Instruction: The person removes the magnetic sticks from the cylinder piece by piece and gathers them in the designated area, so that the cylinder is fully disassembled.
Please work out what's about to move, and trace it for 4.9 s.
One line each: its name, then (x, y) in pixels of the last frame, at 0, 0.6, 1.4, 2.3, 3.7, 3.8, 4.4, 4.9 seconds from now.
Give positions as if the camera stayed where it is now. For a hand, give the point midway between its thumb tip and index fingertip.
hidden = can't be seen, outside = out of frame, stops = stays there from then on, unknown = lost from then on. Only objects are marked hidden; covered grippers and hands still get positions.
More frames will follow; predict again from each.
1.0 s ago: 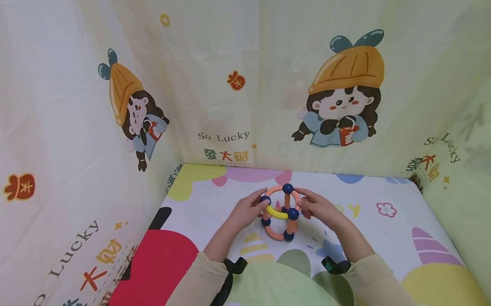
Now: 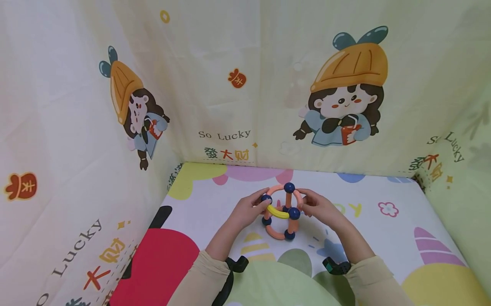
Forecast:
curved pink magnetic stick: (299, 199) (299, 198) (300, 199) (300, 201) (298, 214) stops
dark blue magnetic ball: (289, 188) (289, 187) (289, 187) (290, 189) (296, 199) stops
straight pink magnetic stick: (288, 200) (289, 199) (288, 199) (289, 201) (292, 211) stops
left hand: (271, 196) (271, 196) (264, 213) (269, 221) (262, 209) (260, 206) (264, 194) (268, 195)
right hand: (296, 199) (295, 200) (295, 209) (292, 212) (293, 223) (294, 223) (303, 203) (299, 210)

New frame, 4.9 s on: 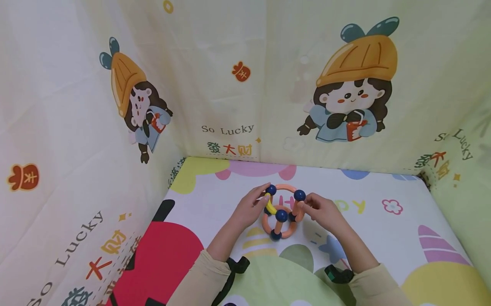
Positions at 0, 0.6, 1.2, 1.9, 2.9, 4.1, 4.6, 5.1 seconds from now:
curved pink magnetic stick: (301, 212) (302, 213) (310, 212) (323, 213) stops
left hand: (271, 191) (270, 190) (271, 191) (281, 214) (281, 218) (277, 236) (276, 233) (273, 230)
right hand: (302, 207) (302, 207) (315, 204) (330, 204) (294, 216) (292, 219) stops

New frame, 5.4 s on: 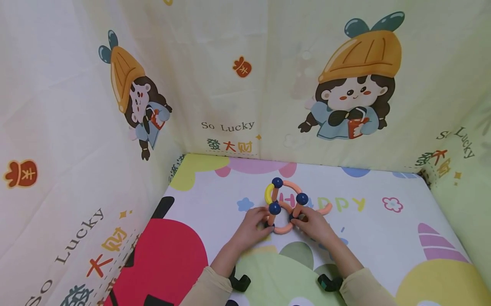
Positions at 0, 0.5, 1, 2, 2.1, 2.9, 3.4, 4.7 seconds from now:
left hand: (273, 226) (273, 225) (273, 225) (276, 204) (278, 206) stops
right hand: (293, 221) (299, 217) (302, 189) (294, 186) (294, 186) (293, 186) (292, 186) (304, 194)

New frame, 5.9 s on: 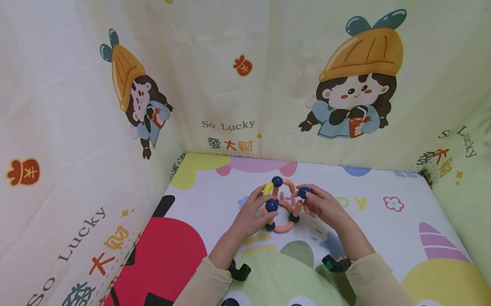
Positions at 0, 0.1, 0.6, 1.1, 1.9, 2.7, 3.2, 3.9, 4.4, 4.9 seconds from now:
dark blue magnetic ball: (304, 193) (306, 191) (318, 193) (323, 200) stops
straight pink magnetic stick: (298, 207) (298, 207) (298, 207) (298, 207) (298, 207) (298, 207) (297, 207) (296, 209) (301, 206) (318, 206)
left hand: (277, 207) (277, 207) (277, 208) (270, 203) (273, 222) stops
right hand: (302, 192) (305, 190) (317, 191) (324, 200) (328, 202) (320, 197) (299, 207) (297, 209) (301, 206) (318, 210)

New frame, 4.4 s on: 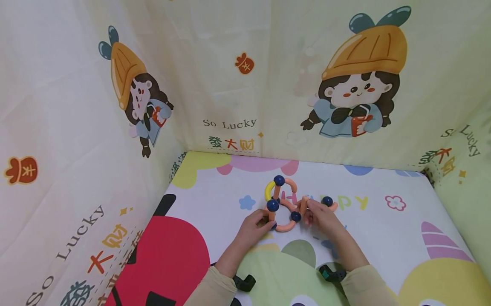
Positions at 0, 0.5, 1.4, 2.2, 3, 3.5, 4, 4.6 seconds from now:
straight pink magnetic stick: (303, 206) (320, 205) (329, 215) (327, 211) hidden hidden hidden hidden
right hand: (303, 205) (320, 209) (336, 216) (335, 212) (314, 191) (291, 184) (285, 183) (284, 183)

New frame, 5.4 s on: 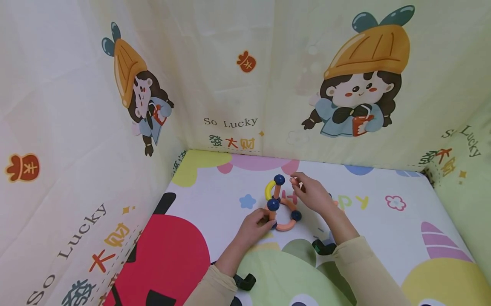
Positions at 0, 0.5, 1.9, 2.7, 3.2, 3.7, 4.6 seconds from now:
curved pink magnetic stick: (295, 184) (305, 191) (333, 217) stops
right hand: (292, 183) (304, 189) (342, 212) (339, 216) (341, 213) (324, 212) (290, 216)

